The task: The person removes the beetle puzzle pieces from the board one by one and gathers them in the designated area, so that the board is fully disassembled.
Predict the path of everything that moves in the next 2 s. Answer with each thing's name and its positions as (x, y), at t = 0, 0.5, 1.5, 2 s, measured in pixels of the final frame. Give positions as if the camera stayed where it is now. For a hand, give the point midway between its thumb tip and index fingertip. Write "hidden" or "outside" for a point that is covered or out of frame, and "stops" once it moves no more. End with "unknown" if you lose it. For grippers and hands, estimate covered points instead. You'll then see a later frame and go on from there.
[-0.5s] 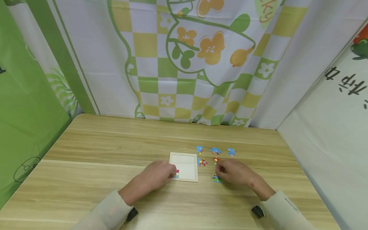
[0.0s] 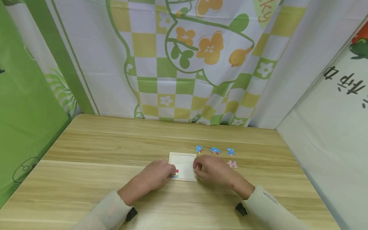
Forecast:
right hand: (198, 168) (183, 171) stops

